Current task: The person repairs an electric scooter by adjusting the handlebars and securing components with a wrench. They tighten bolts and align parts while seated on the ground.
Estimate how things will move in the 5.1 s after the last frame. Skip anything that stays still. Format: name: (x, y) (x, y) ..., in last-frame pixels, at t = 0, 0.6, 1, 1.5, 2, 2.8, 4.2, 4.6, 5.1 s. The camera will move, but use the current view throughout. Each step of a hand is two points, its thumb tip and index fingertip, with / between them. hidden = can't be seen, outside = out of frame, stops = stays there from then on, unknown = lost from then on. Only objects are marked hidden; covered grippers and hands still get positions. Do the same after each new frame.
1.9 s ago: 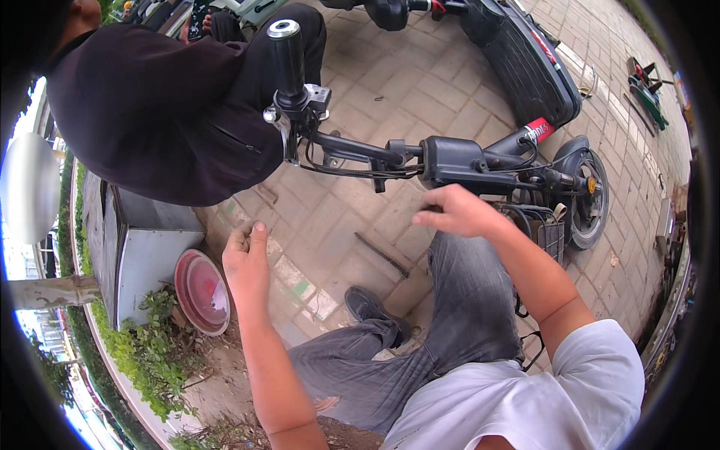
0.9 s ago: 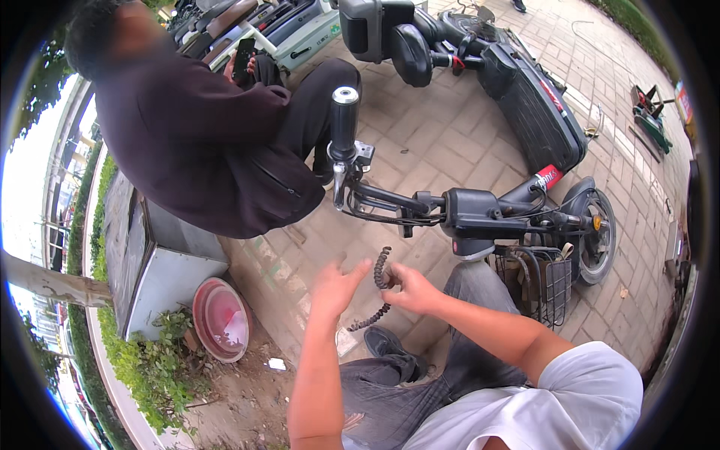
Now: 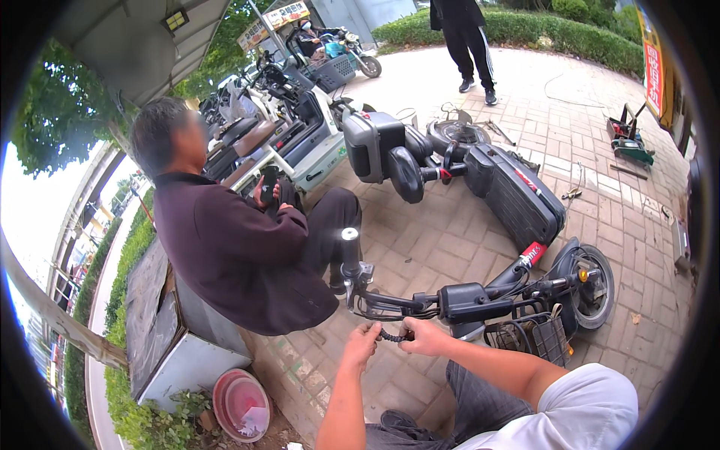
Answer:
black spiral cable wrap: (391, 336) (401, 327) (380, 313) (375, 315) (386, 324) (387, 317) (371, 319) (378, 329) (388, 342)
left hand: (379, 322)/(380, 327) (382, 321)/(382, 316) (372, 324)/(368, 321) (373, 318)/(371, 316) (376, 313)/(379, 311) (380, 312)/(378, 310) (378, 321)/(377, 316) (372, 328)/(375, 323) (373, 323)/(378, 324)
right hand: (401, 345)/(404, 337) (388, 319)/(388, 324) (385, 313)/(386, 308) (383, 318)/(380, 314) (383, 318)/(382, 315) (391, 313)/(391, 307) (380, 324)/(373, 313) (387, 340)/(384, 323) (379, 354)/(382, 353)

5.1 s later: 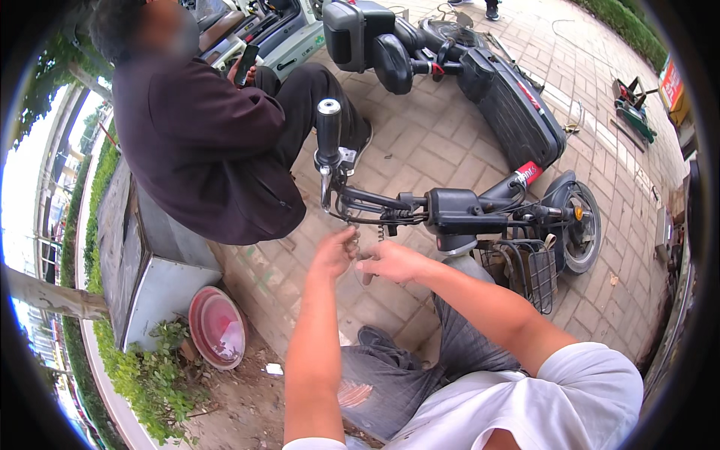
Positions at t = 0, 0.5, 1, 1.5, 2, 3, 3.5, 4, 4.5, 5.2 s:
black spiral cable wrap: (369, 252) (350, 242) (379, 259) (369, 222) (370, 221) (392, 221) (362, 235) (382, 283) (364, 220) (368, 222)
left hand: (351, 227)/(356, 229) (333, 230)/(338, 235) (352, 234)/(354, 239) (364, 227)/(366, 221) (368, 226)/(369, 219) (355, 228)/(361, 228) (339, 234)/(339, 236) (381, 253)/(383, 266) (364, 222)/(366, 219) (367, 228)/(367, 224)
right hand: (359, 267)/(362, 265) (363, 255)/(364, 238) (377, 277)/(385, 274) (362, 225)/(368, 225) (384, 217)/(381, 211) (409, 231)/(420, 222) (381, 216)/(383, 208) (368, 239)/(366, 249) (380, 218)/(382, 214) (384, 234)/(380, 222)

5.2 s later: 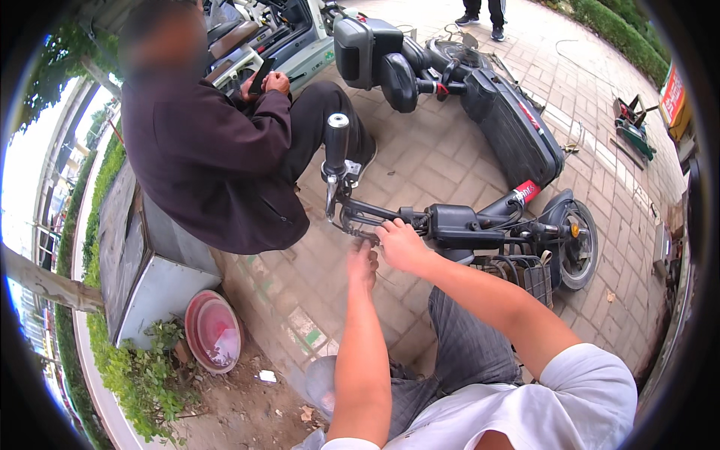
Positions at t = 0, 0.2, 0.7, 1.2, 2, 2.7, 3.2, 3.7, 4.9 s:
black spiral cable wrap: (367, 235) (364, 247) (379, 266) (380, 233) (358, 234) (381, 239) (353, 275) (364, 237) (366, 252)
left hand: (366, 242)/(366, 238) (345, 251)/(347, 250) (365, 250)/(373, 252) (365, 230)/(365, 234) (367, 232)/(367, 232) (367, 242)/(363, 238) (348, 270)/(351, 268) (364, 245)/(366, 244) (358, 256)/(360, 258)
right hand: (382, 247)/(379, 236) (376, 250)/(375, 241) (376, 261)/(370, 257) (391, 234)/(388, 225) (380, 238)/(375, 231) (403, 234)/(402, 224) (377, 253)/(377, 249) (377, 232)/(382, 227) (370, 273)/(366, 251)

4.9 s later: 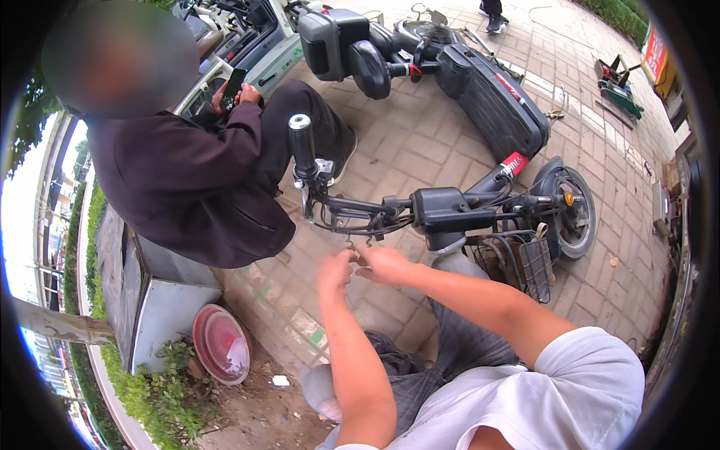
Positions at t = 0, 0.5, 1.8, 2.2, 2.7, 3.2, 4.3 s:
black spiral cable wrap: (356, 247) (377, 241) (358, 239) (359, 247) (365, 242) (363, 248) (357, 231)
left hand: (348, 252)/(351, 254) (357, 228)/(361, 235) (357, 248)/(362, 249) (348, 244)/(356, 244) (350, 230)/(359, 234) (336, 222)/(344, 229) (343, 225)/(350, 229)
right hand: (362, 268)/(355, 246) (382, 220)/(384, 212) (380, 247)/(366, 236) (370, 275)/(372, 269) (375, 273)/(377, 265) (374, 273)/(378, 264) (371, 246)/(368, 235)

